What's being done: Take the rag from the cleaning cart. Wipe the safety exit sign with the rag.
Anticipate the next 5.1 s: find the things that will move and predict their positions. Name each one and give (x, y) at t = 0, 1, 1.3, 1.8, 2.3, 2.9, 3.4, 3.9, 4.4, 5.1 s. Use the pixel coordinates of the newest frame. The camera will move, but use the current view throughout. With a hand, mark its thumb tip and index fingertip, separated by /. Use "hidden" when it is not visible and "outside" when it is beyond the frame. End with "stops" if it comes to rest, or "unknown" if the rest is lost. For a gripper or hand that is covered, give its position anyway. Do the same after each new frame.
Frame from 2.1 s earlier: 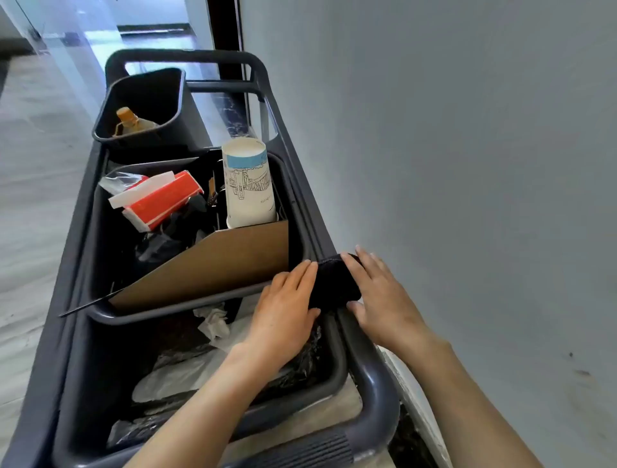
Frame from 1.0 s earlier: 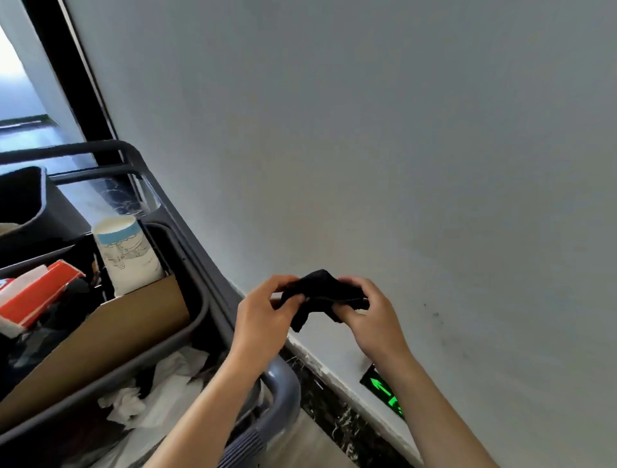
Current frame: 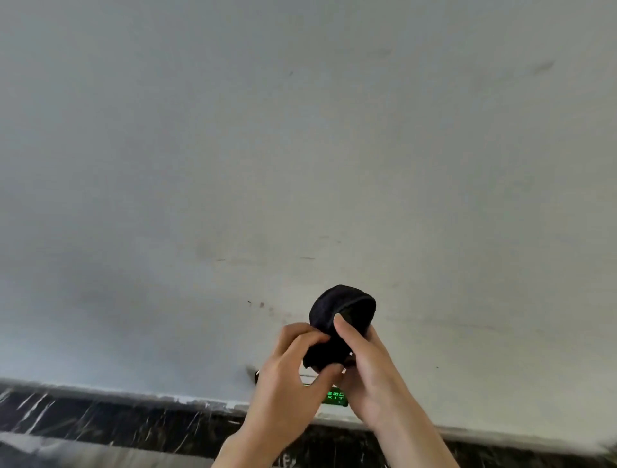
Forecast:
black rag: (339, 320) (329, 379) (330, 398) (315, 386) (266, 382) (263, 385) (282, 385) (311, 389) (322, 387) (338, 412)
left hand: (333, 362)/(333, 342) (297, 342)/(296, 322) (299, 328)/(304, 312) (299, 319)/(305, 304) stops
right hand: (330, 326)/(327, 313) (328, 385)/(328, 367) (332, 403)/(330, 385) (311, 387)/(320, 374) (277, 386)/(270, 369) (266, 408)/(270, 380) (286, 405)/(290, 380) (314, 403)/(315, 383) (328, 411)/(330, 392) (336, 429)/(342, 406)

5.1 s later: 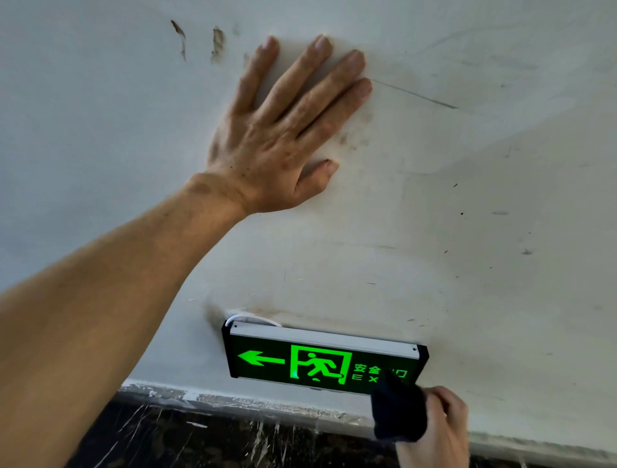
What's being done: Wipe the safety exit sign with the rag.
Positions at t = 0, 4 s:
black rag: (398, 407) (373, 411)
right hand: (394, 445)/(408, 396) (366, 402)/(366, 389)

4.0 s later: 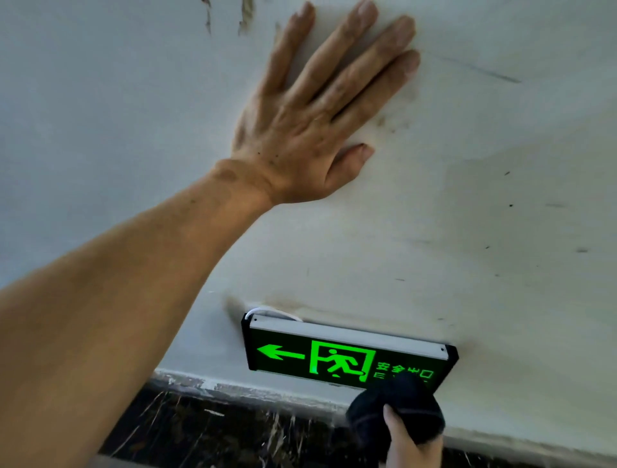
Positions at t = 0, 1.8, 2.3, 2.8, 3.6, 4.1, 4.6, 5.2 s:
black rag: (397, 411) (247, 345) (248, 368) (268, 381) (379, 400) (402, 404) (414, 381) (452, 366)
left hand: (366, 130)/(390, 39) (370, 133)/(394, 53) unknown
right hand: (389, 401)/(389, 389) (245, 355)/(250, 340) (250, 373)/(250, 360) (273, 383)/(274, 368) (380, 398)/(387, 389) (398, 397)/(412, 383) (417, 380)/(431, 367) (455, 358)/(484, 349)

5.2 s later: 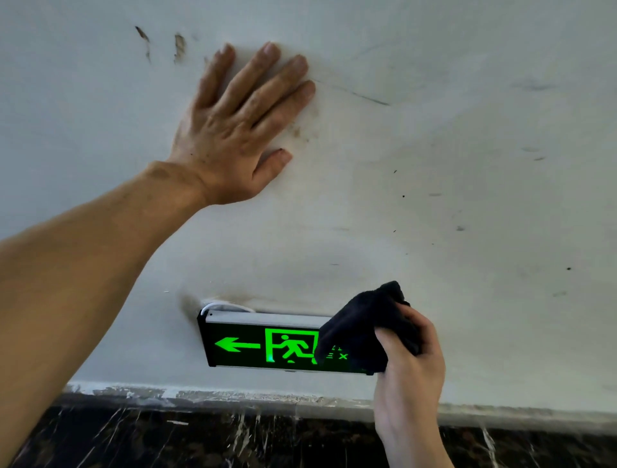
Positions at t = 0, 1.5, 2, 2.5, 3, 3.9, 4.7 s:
black rag: (369, 326) (223, 352) (143, 306) (190, 334) (203, 367) (240, 388) hidden
left hand: (285, 142)/(302, 70) (210, 349)/(226, 333) (155, 309)/(125, 304) (194, 348)/(189, 319) (198, 378)/(209, 353) (231, 379)/(232, 370) unknown
right hand: (374, 321)/(390, 308) (283, 232)/(293, 181) (281, 224)/(293, 181) (280, 227)/(294, 183) (281, 226)/(292, 183) (285, 236)/(293, 183) unknown

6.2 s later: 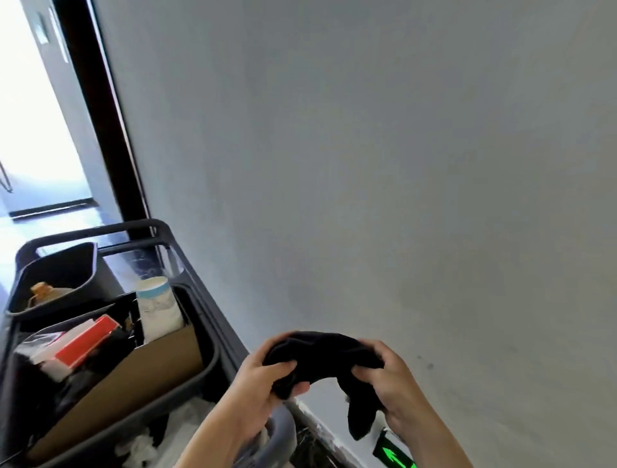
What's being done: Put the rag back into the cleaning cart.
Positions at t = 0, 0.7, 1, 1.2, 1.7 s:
black rag: (326, 361) (212, 340) (231, 334) (242, 342) (244, 368)
left hand: (294, 371)/(303, 345) (170, 349)/(177, 339) (197, 352)/(194, 339) (210, 367)/(208, 352) (215, 392)/(213, 380)
right hand: (353, 373)/(347, 351) (241, 316)/(236, 314) (255, 324)/(259, 310) (262, 334)/(264, 322) (264, 366)/(265, 357)

